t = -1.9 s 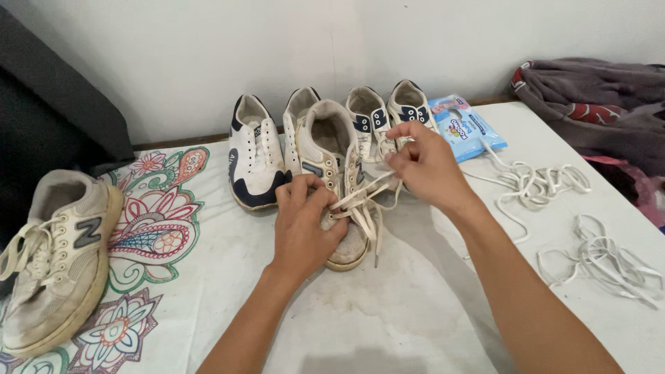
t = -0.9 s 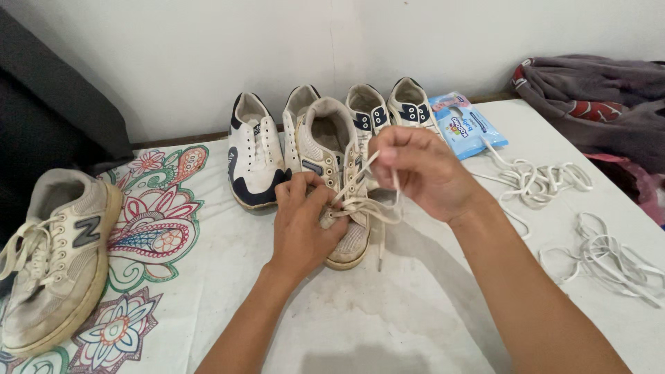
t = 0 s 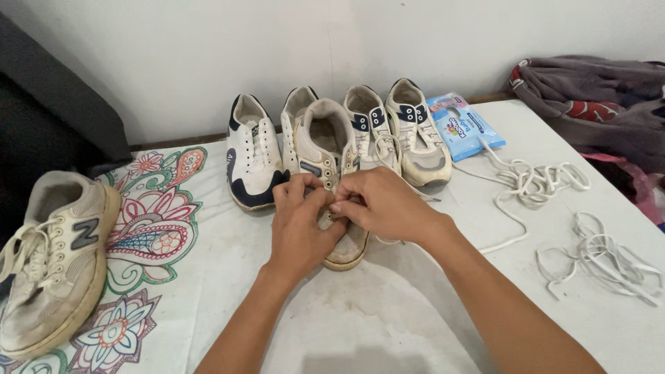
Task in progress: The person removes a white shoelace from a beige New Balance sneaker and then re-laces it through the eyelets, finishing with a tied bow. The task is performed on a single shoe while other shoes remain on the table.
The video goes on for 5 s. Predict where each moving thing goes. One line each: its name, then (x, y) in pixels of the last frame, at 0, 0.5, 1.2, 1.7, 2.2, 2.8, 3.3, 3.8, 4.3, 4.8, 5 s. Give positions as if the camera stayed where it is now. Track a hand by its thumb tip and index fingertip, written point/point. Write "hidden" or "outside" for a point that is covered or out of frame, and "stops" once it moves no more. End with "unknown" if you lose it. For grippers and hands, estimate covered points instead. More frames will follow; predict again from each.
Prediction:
off-white flat shoelace: (337, 213) (353, 216) (386, 168) (354, 212) (349, 210) (344, 208) (346, 206) (347, 207) (349, 206) (312, 190) (345, 201)
left hand: (341, 223)/(333, 204) (340, 223)/(333, 201) (342, 222)/(334, 212) (343, 220)/(338, 210) (334, 219)/(329, 217) (350, 230)/(332, 206) (330, 187)/(326, 193) (353, 221)/(340, 205) (332, 196)/(327, 195) (258, 145)/(239, 125) (329, 198)/(327, 178)
right hand: (336, 210)/(345, 206) (336, 196)/(340, 203) (411, 139)/(413, 140) (364, 218)/(364, 208) (362, 230)/(367, 217) (361, 230)/(368, 215) (360, 230)/(366, 216) (359, 231)/(365, 214) (359, 231)/(366, 216) (356, 229)/(361, 216) (356, 229)/(361, 213)

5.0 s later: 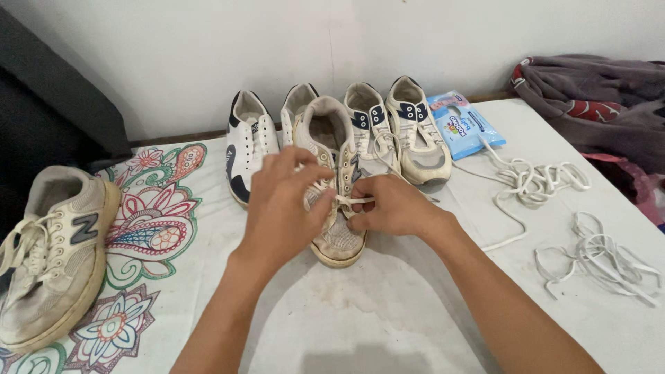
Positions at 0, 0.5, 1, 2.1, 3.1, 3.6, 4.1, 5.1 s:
off-white flat shoelace: (343, 199) (331, 200) (332, 204) (288, 203) (338, 208) (354, 180) (296, 220) (289, 190)
left hand: (327, 196)/(326, 176) (331, 205)/(332, 198) (346, 207)/(348, 201) (285, 150)/(291, 152) (338, 222)/(340, 193) (334, 226)/(331, 195) (301, 214)/(316, 191) (272, 151)/(282, 163)
right hand: (354, 227)/(360, 211) (353, 230)/(345, 170) (355, 234)/(340, 158) (355, 233)/(340, 161) (357, 215)/(356, 206) (364, 188)/(370, 189) (355, 208)/(354, 199) (348, 187)/(336, 178)

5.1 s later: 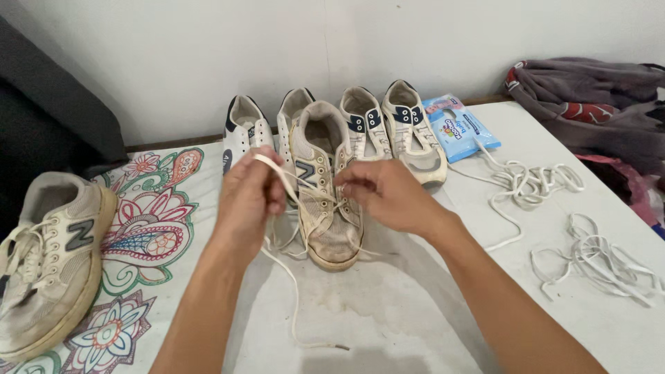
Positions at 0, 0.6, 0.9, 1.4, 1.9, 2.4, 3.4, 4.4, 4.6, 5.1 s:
off-white flat shoelace: (286, 192) (275, 198) (290, 273) (263, 242) (336, 211) (337, 214) (338, 195) (311, 195) (325, 197) (336, 208)
left hand: (269, 153)/(279, 166) (215, 152)/(149, 129) (336, 223)/(340, 199) (341, 220)/(336, 212) (344, 221)/(335, 210) (354, 232)/(345, 211) (355, 229)/(342, 200) (335, 186)/(344, 187) (345, 205)/(344, 196) (344, 217)/(344, 198)
right hand: (345, 189)/(333, 180) (346, 211)/(343, 205) (344, 205)/(345, 200) (353, 212)/(354, 212) (349, 210)/(349, 204) (343, 221)/(349, 214) (345, 202)/(346, 201) (348, 210)/(351, 204) (351, 203)/(350, 199) (334, 192)/(336, 192)

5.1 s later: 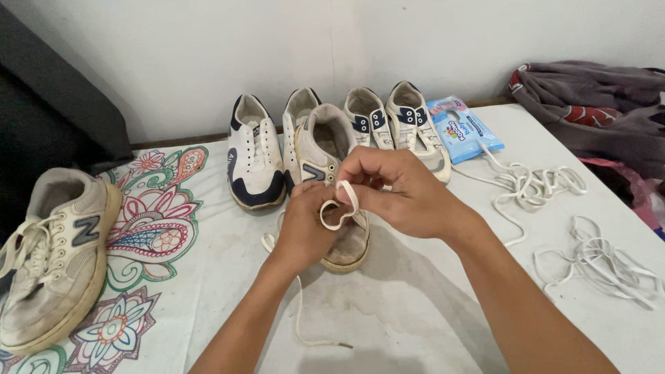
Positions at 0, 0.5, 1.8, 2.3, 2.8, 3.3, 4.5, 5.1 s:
off-white flat shoelace: (343, 208) (329, 223) (267, 214) (281, 229) (330, 213) (357, 192) (332, 208) (357, 193)
left hand: (349, 217)/(349, 199) (337, 188)/(343, 185) (257, 155)/(269, 155) (259, 216)/(274, 165) (340, 233)/(345, 197) (336, 229)/(339, 197) (334, 230)/(331, 189) (332, 229)/(333, 192)
right hand: (341, 192)/(343, 192) (358, 207)/(358, 198) (358, 205)/(354, 199) (353, 225)/(354, 212) (349, 219)/(354, 215) (403, 167)/(405, 168) (348, 221)/(343, 205) (387, 172)/(390, 170)

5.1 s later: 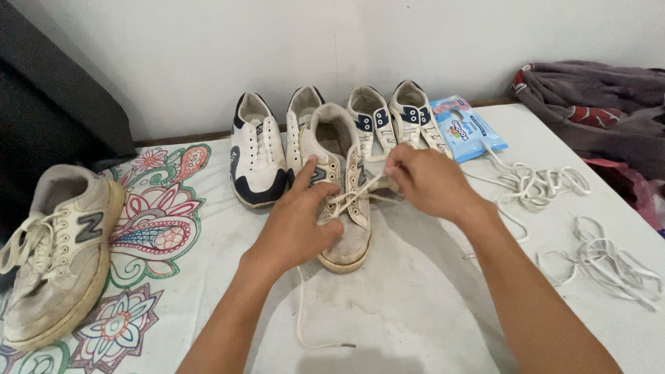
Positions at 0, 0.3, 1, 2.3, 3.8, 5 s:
off-white flat shoelace: (359, 191) (386, 174) (343, 214) (383, 175) (365, 192) (341, 173)
left hand: (334, 227)/(336, 190) (336, 226)/(336, 190) (336, 228)/(337, 190) (335, 227)/(336, 192) (332, 220)/(336, 187) (349, 200)/(350, 156)
right hand: (390, 170)/(393, 169) (456, 125)/(461, 126) (353, 225)/(350, 212) (436, 131)/(440, 128) (382, 182)/(385, 180) (347, 185)/(352, 188)

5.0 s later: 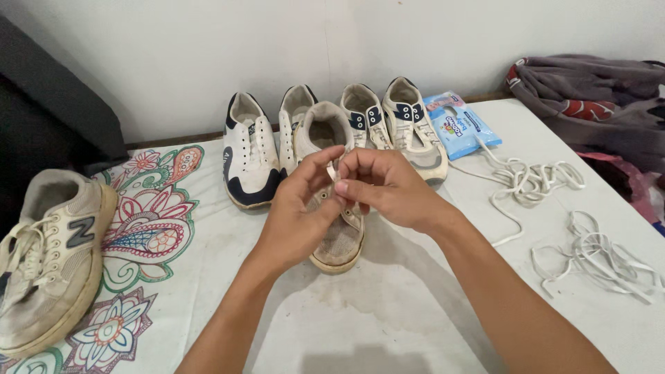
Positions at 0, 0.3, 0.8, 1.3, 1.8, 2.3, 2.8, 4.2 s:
off-white flat shoelace: (334, 172) (347, 176) (419, 160) (566, 205) (634, 228) outside (598, 271) outside
left hand: (342, 199)/(342, 155) (340, 175)/(361, 186) (369, 186)/(385, 212) (427, 220)/(424, 247) (456, 252)/(451, 265) (535, 276)/(537, 270) (533, 285)/(533, 259) (458, 261)/(465, 235)
right hand: (340, 184)/(345, 187) (361, 152)/(362, 156) (528, 73)/(517, 82) outside outside outside (618, 262)/(599, 244) (494, 277)/(477, 228)

